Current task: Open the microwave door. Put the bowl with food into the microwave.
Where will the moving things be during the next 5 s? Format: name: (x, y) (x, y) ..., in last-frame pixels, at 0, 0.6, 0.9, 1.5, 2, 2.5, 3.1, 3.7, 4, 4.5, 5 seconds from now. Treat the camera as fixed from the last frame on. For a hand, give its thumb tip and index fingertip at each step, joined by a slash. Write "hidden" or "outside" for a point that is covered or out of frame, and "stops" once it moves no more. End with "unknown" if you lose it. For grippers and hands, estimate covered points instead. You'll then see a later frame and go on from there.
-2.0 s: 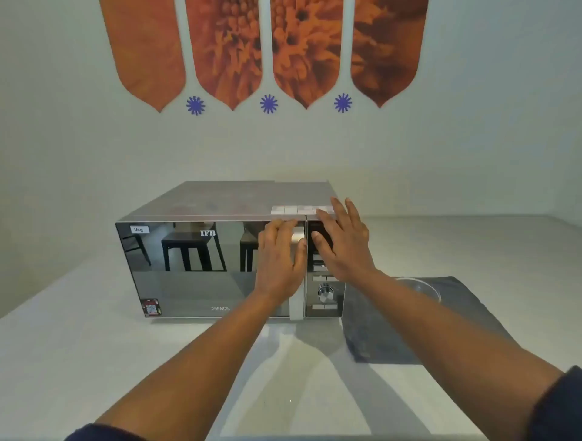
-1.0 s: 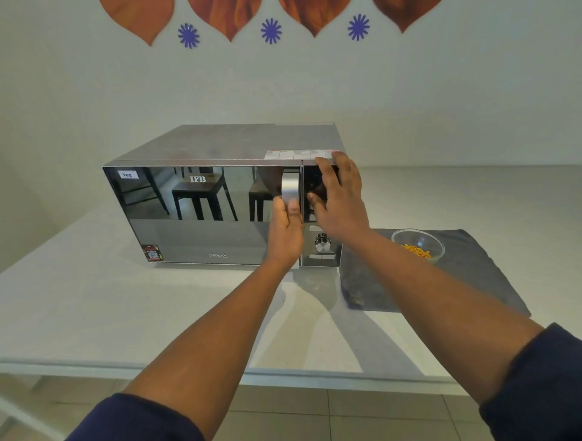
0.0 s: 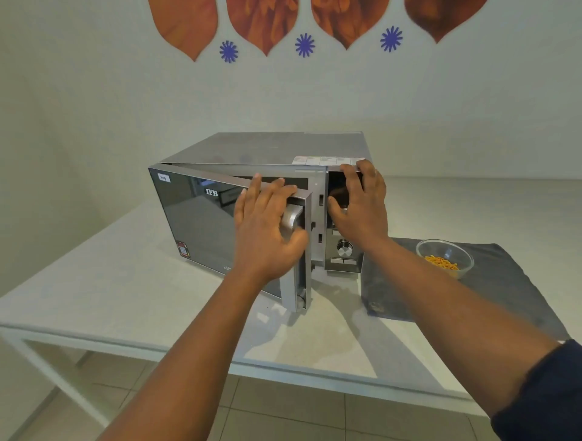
mirrored microwave door: (226, 233) (213, 253) (207, 254) (158, 280) (104, 282) (92, 278) (98, 276) stops
glass bowl with yellow food: (444, 259) (444, 259) (444, 259) (444, 259) (444, 259) (444, 259) (444, 259) (444, 259) (444, 259) (444, 258) (431, 275)
left hand: (302, 227)/(296, 190) (255, 204)/(258, 208) (216, 194)/(217, 206) (156, 211)/(155, 214) (121, 206)/(118, 192) (122, 199)/(117, 186) (239, 203)/(233, 166) (414, 235)/(423, 197) (420, 236)/(415, 226) (422, 242)/(435, 250) (407, 254)/(415, 258)
right hand: (332, 199)/(345, 167) (297, 195)/(307, 160) (277, 194)/(282, 157) (279, 199)/(284, 161) (275, 196)/(283, 163) (274, 198)/(283, 164) (297, 207)/(305, 167) (436, 223)/(465, 203) (480, 241)/(483, 242) (482, 255)/(459, 255) (470, 277)/(448, 271)

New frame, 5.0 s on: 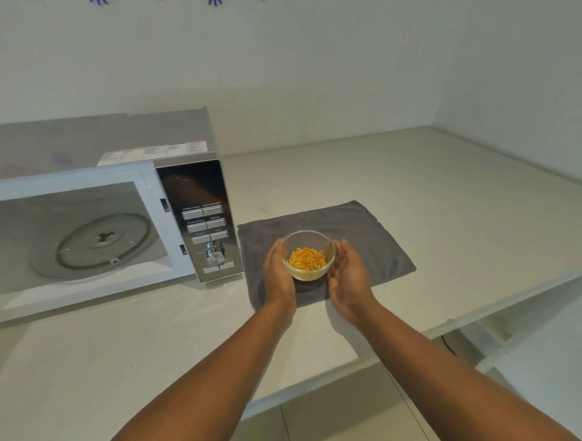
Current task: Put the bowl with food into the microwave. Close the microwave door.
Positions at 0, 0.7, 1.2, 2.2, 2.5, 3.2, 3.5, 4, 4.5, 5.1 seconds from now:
mirrored microwave door: outside outside outside outside outside outside outside outside outside (5, 342)
glass bowl with yellow food: (307, 256) (197, 312) (104, 297) (84, 231) (87, 229) stops
left hand: (282, 241)/(292, 240) (167, 302)/(169, 290) (68, 291)/(71, 278) (53, 221)/(70, 224) (53, 220)/(64, 221) (25, 241)/(18, 235) outside outside outside outside
right hand: (340, 245)/(321, 246) (229, 294)/(211, 294) (142, 274)/(124, 280) (97, 206)/(94, 218) (96, 204)/(101, 215) (82, 243)/(75, 229) (64, 245)/(53, 210) (106, 197)/(100, 166) (114, 188)/(118, 155) (114, 187)/(116, 159)

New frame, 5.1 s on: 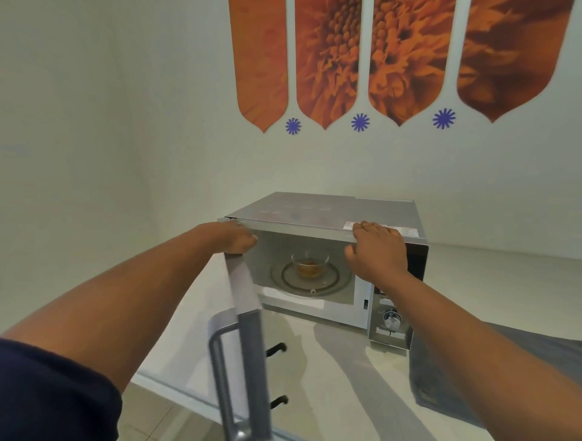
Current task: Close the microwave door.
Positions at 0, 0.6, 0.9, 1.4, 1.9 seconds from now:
mirrored microwave door: (238, 314) (280, 289) (286, 281) (288, 277) (287, 275)
left hand: (251, 234)/(240, 231) (318, 228)/(322, 218) (352, 242)/(355, 224) (357, 237)/(363, 223) (358, 236)/(362, 223)
right hand: (352, 244)/(355, 228) (372, 228)/(371, 233) (376, 230)/(377, 231) (373, 239)/(380, 230) (376, 237)/(380, 231)

